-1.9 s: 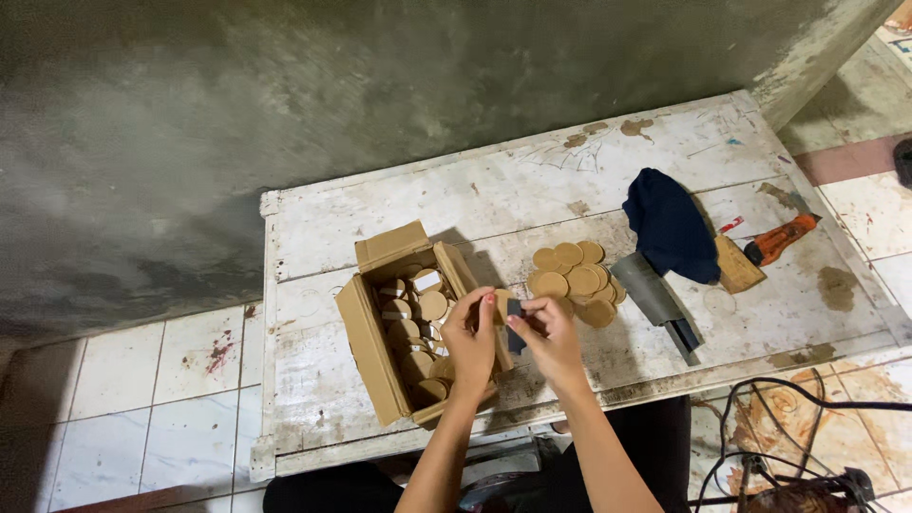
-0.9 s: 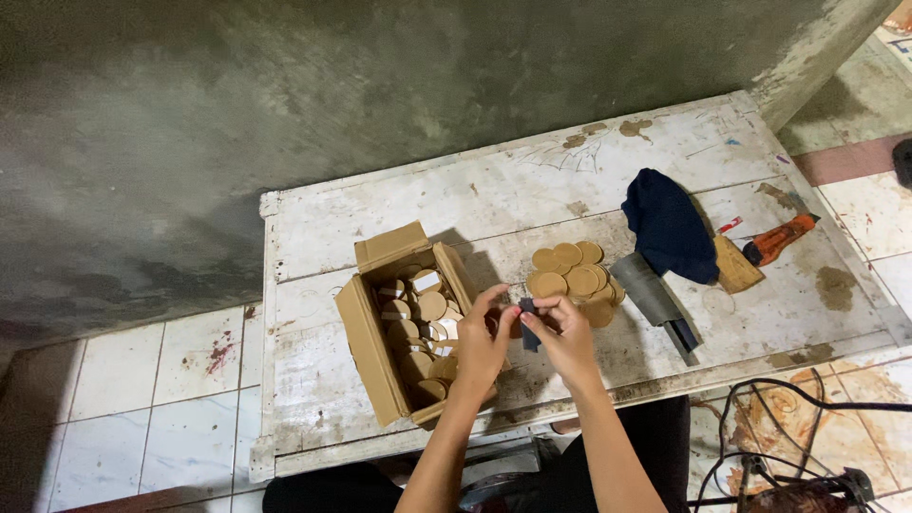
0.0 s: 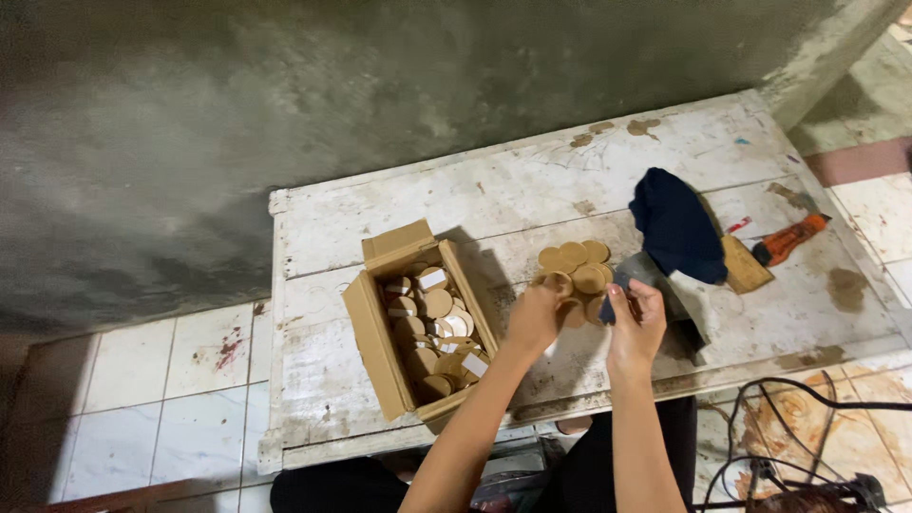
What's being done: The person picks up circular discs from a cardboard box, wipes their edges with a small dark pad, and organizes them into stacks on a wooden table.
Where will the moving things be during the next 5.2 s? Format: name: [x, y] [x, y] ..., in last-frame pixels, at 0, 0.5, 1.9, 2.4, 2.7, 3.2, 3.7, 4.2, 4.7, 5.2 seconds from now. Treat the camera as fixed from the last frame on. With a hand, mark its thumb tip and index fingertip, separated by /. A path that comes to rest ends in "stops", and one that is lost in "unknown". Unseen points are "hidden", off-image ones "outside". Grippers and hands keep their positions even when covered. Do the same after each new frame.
small dark sanding pad: [613, 299] [594, 296] [520, 315] [533, 312] [534, 316] [528, 319] [532, 314] [537, 314] [540, 312] [514, 319]
round tan disc: hidden hidden [513, 289] [524, 293] [520, 296] [517, 301] [526, 286] [522, 304] [525, 306] [513, 285]
left hand: [576, 309]/[564, 291] [423, 311]/[427, 290] [505, 290]/[500, 276] [517, 296]/[514, 286] [513, 296]/[512, 287] [507, 293]/[509, 283] [515, 298]/[510, 281] [517, 299]/[524, 288] [529, 302]/[526, 293] [505, 291]/[491, 282]
right hand: [613, 286]/[630, 282] [592, 285]/[608, 282] [519, 306]/[528, 298] [530, 303]/[541, 295] [526, 306]/[534, 300] [524, 313]/[534, 304] [532, 302]/[541, 298] [529, 303]/[536, 299] [537, 300]/[546, 295] [513, 312]/[523, 306]

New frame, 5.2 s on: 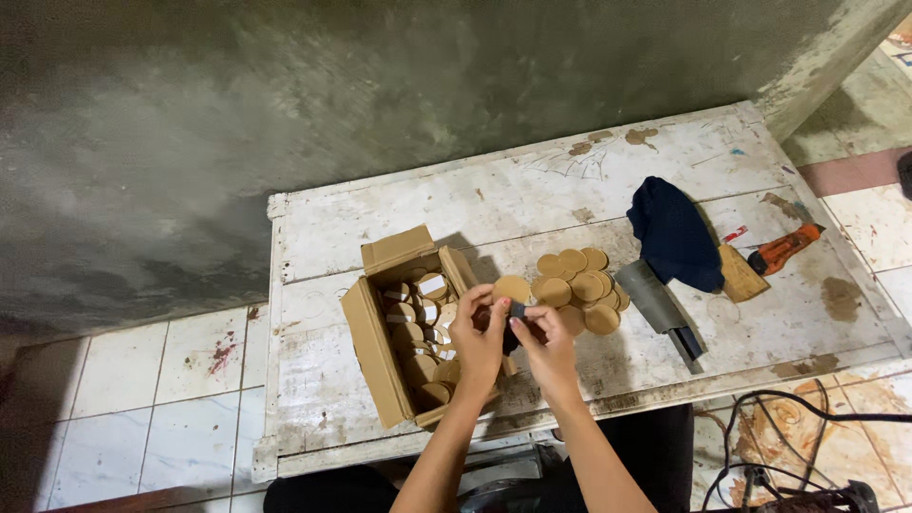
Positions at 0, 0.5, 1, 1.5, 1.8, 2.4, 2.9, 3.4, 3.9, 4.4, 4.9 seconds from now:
small dark sanding pad: [513, 326] [545, 316] [522, 322] [536, 307] [539, 317] [546, 317] [540, 319] [523, 324] [547, 314] [538, 320] [527, 327]
round tan disc: [512, 292] [530, 310] [514, 298] [520, 306] [527, 314] [529, 311] [525, 315] [512, 302] [531, 308] [523, 319] [515, 308]
left hand: [504, 298]/[490, 289] [524, 314]/[527, 301] [497, 300]/[497, 297] [509, 303]/[510, 299] [520, 308]/[521, 307] [535, 313]/[530, 293] [522, 309]/[521, 301] [498, 298]/[493, 290] [530, 316]/[523, 296] [525, 309]/[522, 303] [503, 303]/[505, 297]
right hand: [511, 319]/[521, 313] [542, 304]/[551, 299] [522, 309]/[529, 302] [536, 305]/[540, 294] [535, 307]/[541, 299] [542, 307]/[549, 298] [536, 309]/[542, 303] [518, 313]/[526, 304] [548, 301]/[554, 295] [534, 310]/[541, 305] [520, 316]/[531, 309]

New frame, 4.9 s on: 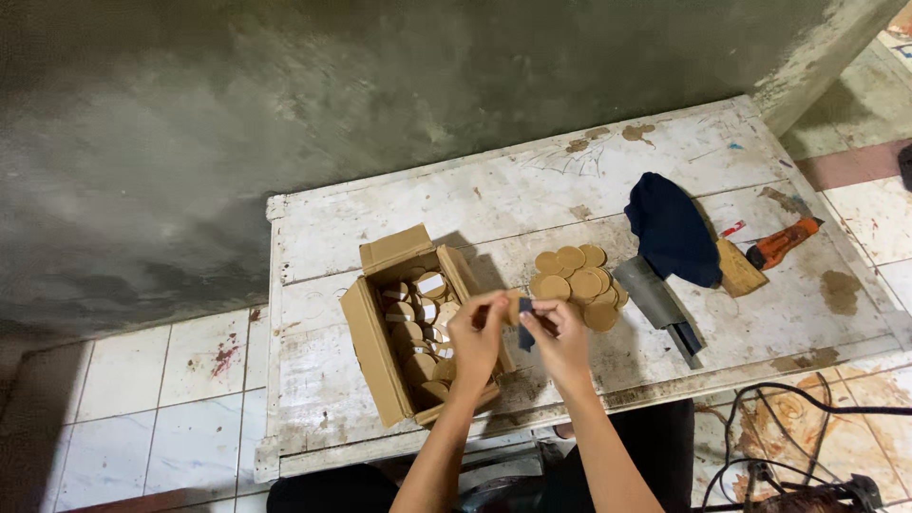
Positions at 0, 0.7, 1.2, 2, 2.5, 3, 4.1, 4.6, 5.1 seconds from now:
small dark sanding pad: [526, 323] [531, 321] [521, 327] [521, 329] [555, 329] [574, 306] [573, 305] [574, 304] [545, 307]
round tan disc: [514, 305] [517, 311] [512, 304] [510, 308] [537, 328] [562, 294] [561, 304] [561, 304] hidden
round tan disc: hidden hidden hidden hidden hidden hidden hidden [418, 277] [523, 291]
left hand: [502, 301]/[504, 294] [515, 302]/[516, 296] [500, 300]/[496, 291] [498, 297]/[500, 291] [520, 304]/[512, 289] [493, 304]/[493, 294] [426, 302]/[427, 279] [428, 268]/[422, 258] [513, 292]/[508, 272]
right hand: [519, 313]/[530, 306] [526, 311]/[536, 305] [516, 319]/[527, 310] [516, 319]/[527, 310] [545, 323]/[551, 307] [574, 299]/[593, 290] [575, 296]/[591, 291] [575, 295]/[590, 289] [542, 299]/[554, 285]

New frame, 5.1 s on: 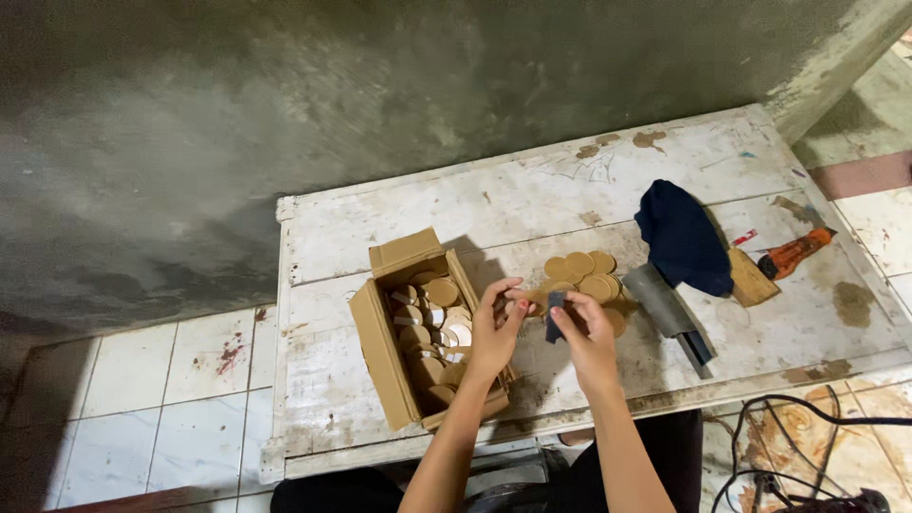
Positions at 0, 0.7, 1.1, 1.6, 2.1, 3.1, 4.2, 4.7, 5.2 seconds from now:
round tan disc: [533, 301] [542, 299] [550, 306] [544, 304] [537, 300] [538, 306] [537, 324] [537, 299] [536, 302]
left hand: [522, 301]/[518, 281] [538, 310]/[537, 283] [537, 315]/[538, 307] [533, 311]/[533, 300] [524, 304]/[525, 291] [526, 309]/[529, 295] [529, 308]/[538, 302] [520, 303]/[518, 287] [522, 308]/[524, 292]
right hand: [552, 308]/[563, 295] [553, 307]/[565, 295] [559, 308]/[572, 306] [555, 311]/[567, 308] [542, 315]/[552, 312] stops

